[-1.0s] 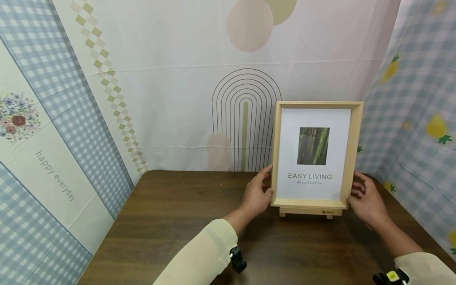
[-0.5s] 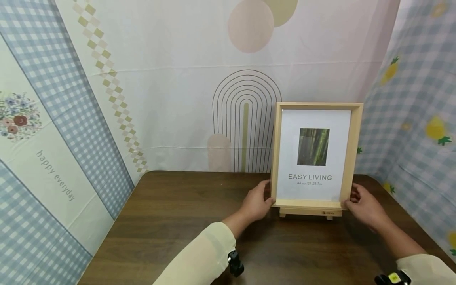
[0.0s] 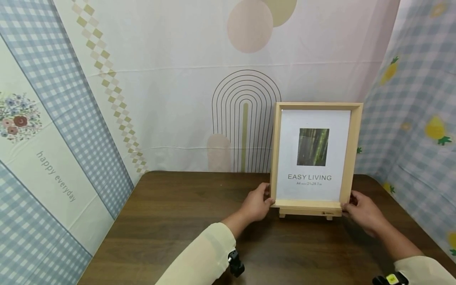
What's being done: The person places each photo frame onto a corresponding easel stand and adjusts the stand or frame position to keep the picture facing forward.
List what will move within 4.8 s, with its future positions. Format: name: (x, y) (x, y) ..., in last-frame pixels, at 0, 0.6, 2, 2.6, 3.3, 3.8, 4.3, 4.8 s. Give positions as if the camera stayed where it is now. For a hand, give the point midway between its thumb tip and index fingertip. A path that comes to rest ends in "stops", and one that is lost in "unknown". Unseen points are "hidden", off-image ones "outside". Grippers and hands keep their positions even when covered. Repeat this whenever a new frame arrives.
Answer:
light wooden photo frame: (313, 154) (313, 154) (303, 155) (299, 155) (294, 156) (291, 157) (286, 159) (281, 162)
small wooden easel stand: (310, 212) (310, 212) (300, 213) (297, 214) (292, 214) (288, 216) (284, 219) (278, 223)
left hand: (274, 192) (275, 193) (266, 195) (262, 196) (257, 197) (253, 199) (249, 201) (243, 203)
right hand: (344, 198) (344, 196) (333, 199) (329, 199) (324, 199) (321, 202) (317, 204) (313, 208)

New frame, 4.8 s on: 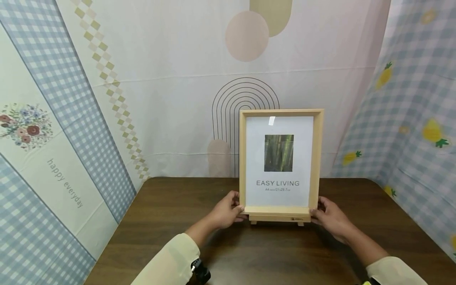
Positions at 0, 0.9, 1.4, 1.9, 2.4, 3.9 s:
light wooden photo frame: (279, 161) (271, 162) (266, 163) (263, 161) (258, 161) (247, 162)
small wooden easel stand: (279, 219) (271, 221) (268, 221) (265, 219) (260, 219) (249, 219)
left hand: (245, 202) (236, 204) (233, 205) (230, 203) (225, 204) (215, 203)
right hand: (312, 204) (303, 206) (299, 206) (296, 203) (291, 204) (281, 203)

